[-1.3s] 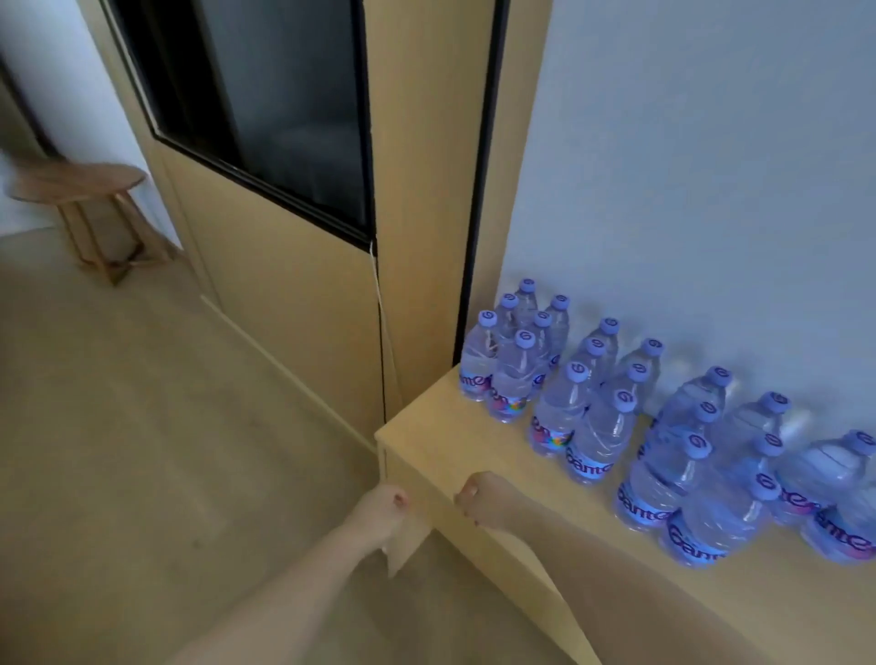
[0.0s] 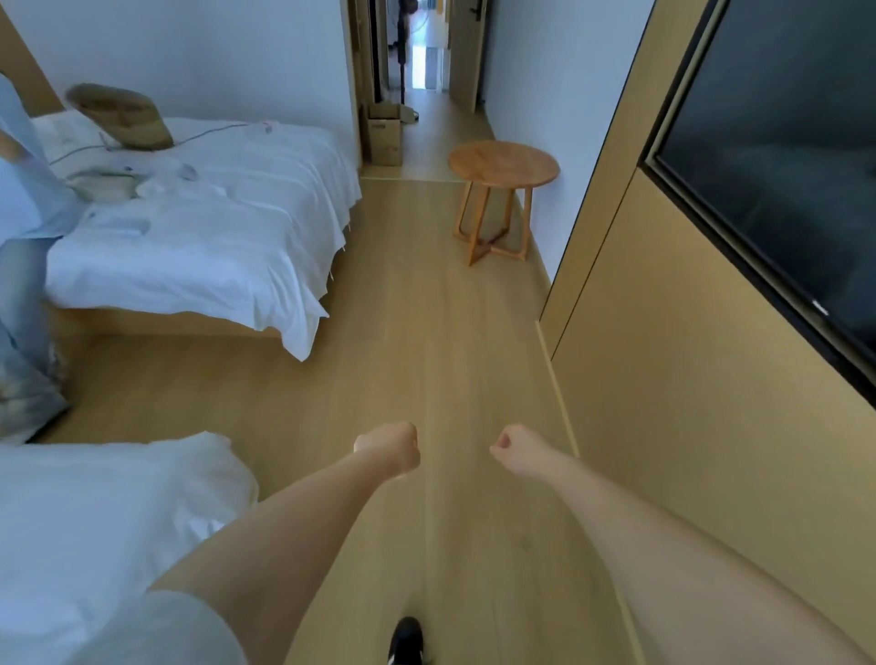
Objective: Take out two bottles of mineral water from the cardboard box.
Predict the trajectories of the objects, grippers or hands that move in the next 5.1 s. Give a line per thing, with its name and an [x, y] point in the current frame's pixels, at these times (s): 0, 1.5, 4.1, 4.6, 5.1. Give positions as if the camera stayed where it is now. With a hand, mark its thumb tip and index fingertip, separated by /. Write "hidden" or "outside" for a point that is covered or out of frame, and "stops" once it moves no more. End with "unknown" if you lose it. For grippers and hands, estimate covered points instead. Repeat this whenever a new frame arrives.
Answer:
left hand: [400, 443]/[408, 446] [403, 138]/[402, 143] [410, 57]/[411, 58] unknown
right hand: [488, 448]/[497, 456] [426, 129]/[432, 137] [425, 54]/[428, 58] [424, 49]/[426, 43] [406, 61]/[408, 55]

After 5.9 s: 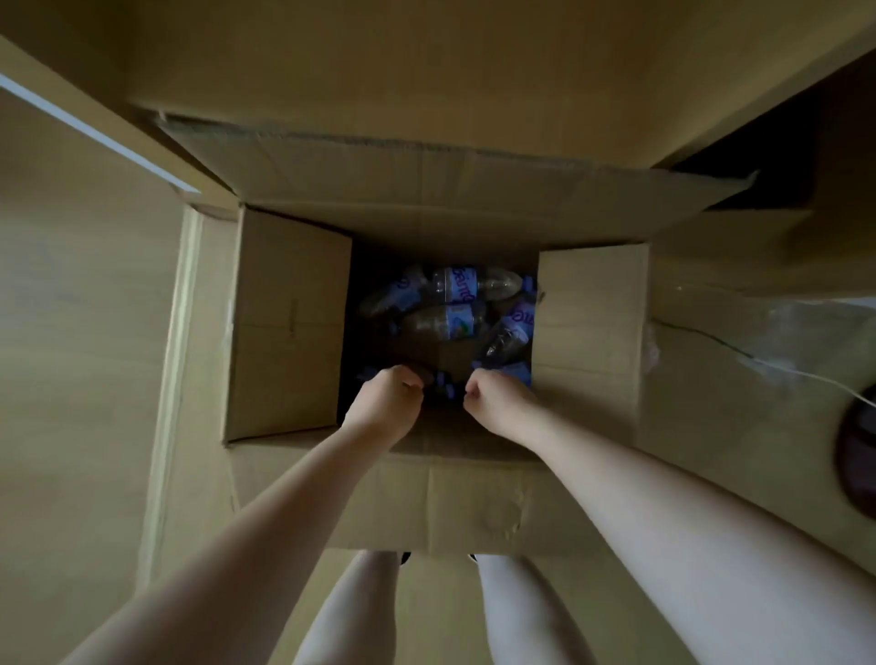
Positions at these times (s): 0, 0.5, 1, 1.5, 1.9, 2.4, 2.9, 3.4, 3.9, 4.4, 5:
clear water bottle with blue cap: [415, 376] [399, 370] [388, 366] [437, 350] [452, 349] [432, 342] [417, 350] [402, 340] [400, 350] [367, 375] hidden
clear water bottle with blue cap: [442, 322] [442, 322] [442, 322] [442, 322] [442, 322] [442, 322] [442, 322] [439, 329] [429, 347] [452, 344] hidden
left hand: [412, 383]/[425, 382] [406, 368]/[417, 372] [405, 379]/[415, 385] [429, 396]/[408, 344] [472, 352]/[463, 318] [455, 308]/[428, 330] [436, 334]/[417, 334] [416, 325]/[409, 325] [413, 332]/[403, 329] [378, 347]/[376, 350] unknown
right hand: [463, 393]/[466, 398] [429, 375]/[432, 364] [435, 384]/[433, 378] [420, 350]/[442, 339] [429, 261]/[445, 293] [440, 311]/[440, 306] [458, 347]/[471, 323] [455, 338]/[444, 299] [427, 356]/[435, 325] [444, 334]/[435, 355] unknown

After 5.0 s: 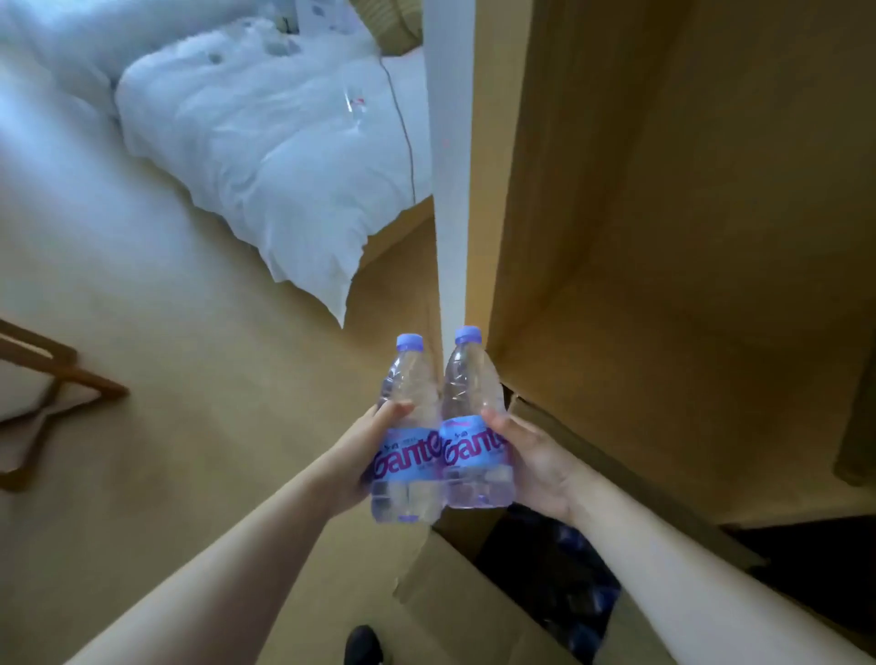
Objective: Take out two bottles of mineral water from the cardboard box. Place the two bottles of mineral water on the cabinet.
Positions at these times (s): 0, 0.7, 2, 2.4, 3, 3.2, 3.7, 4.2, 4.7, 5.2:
clear water bottle with blue cap: [408, 433] outside outside outside outside outside outside outside outside outside
clear water bottle with blue cap: [474, 422] outside outside outside outside outside outside outside outside outside
left hand: [417, 412]/[426, 416] outside outside outside outside outside outside outside outside outside
right hand: [470, 416]/[449, 425] outside outside outside outside outside outside outside outside outside

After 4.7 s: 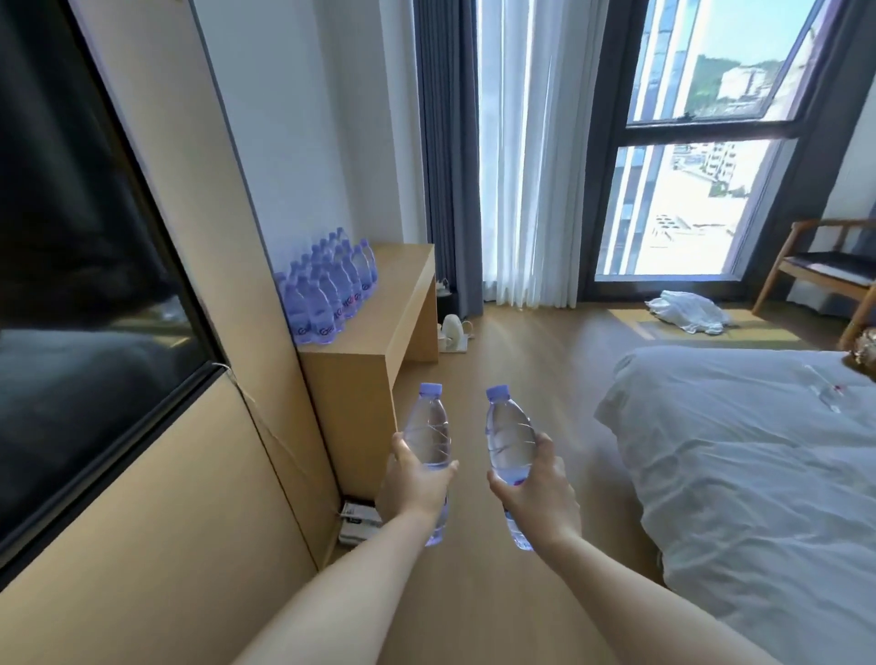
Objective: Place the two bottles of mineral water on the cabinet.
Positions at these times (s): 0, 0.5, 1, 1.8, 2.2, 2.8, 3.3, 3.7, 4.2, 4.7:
clear water bottle with blue cap: [427, 462] [453, 332] [433, 286] [407, 248] [386, 253] [361, 255] [363, 248] [359, 256] stops
clear water bottle with blue cap: [513, 466] [496, 331] [465, 284] [425, 252] [402, 254] [368, 254] [365, 257] [362, 263] stops
left hand: [454, 456]/[404, 435] [469, 329]/[433, 322] [443, 285]/[419, 285] [412, 246]/[398, 251] [393, 250]/[375, 258] [368, 256]/[357, 257] [368, 254]/[364, 248] [366, 259]/[358, 262] [393, 276]/[395, 271] [431, 311]/[431, 308]
right hand: [492, 470]/[528, 434] [487, 330]/[506, 309] [458, 281]/[470, 270] [421, 248]/[423, 241] [401, 250]/[399, 244] [371, 249]/[367, 245] [371, 252]/[362, 246] [372, 259]/[362, 254] [395, 276]/[398, 274] [410, 289]/[411, 294]

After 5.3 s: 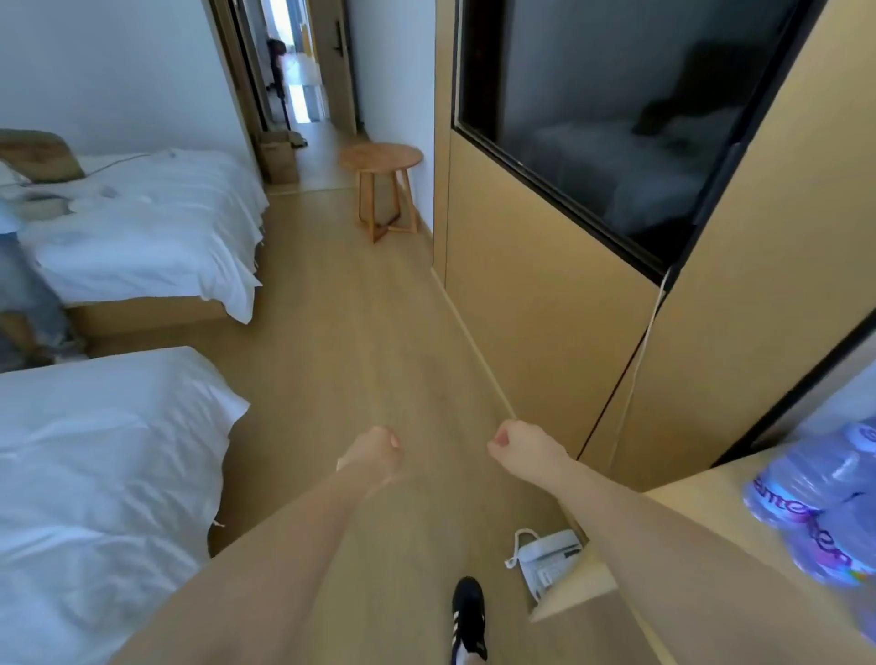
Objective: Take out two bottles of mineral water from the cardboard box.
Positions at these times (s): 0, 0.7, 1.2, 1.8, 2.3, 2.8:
left hand: [390, 448]/[398, 444] [323, 279]/[332, 286] [306, 210]/[310, 218] [307, 164]/[310, 172] [297, 138]/[299, 144] [306, 125]/[307, 128]
right hand: [488, 442]/[494, 445] [391, 281]/[401, 284] [359, 220]/[368, 225] [343, 162]/[349, 167] [329, 135]/[334, 140] [330, 123]/[334, 128]

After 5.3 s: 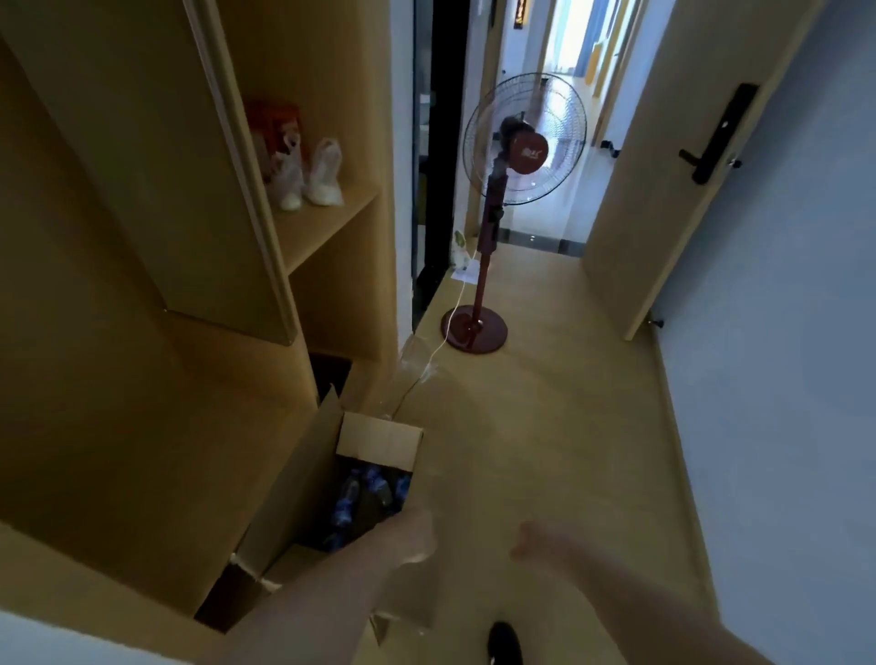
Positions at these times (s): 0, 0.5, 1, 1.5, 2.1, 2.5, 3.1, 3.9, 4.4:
clear water bottle with blue cap: hidden [335, 547] [335, 547] [335, 547] [335, 547] [333, 549] [360, 546] [343, 506] [347, 533]

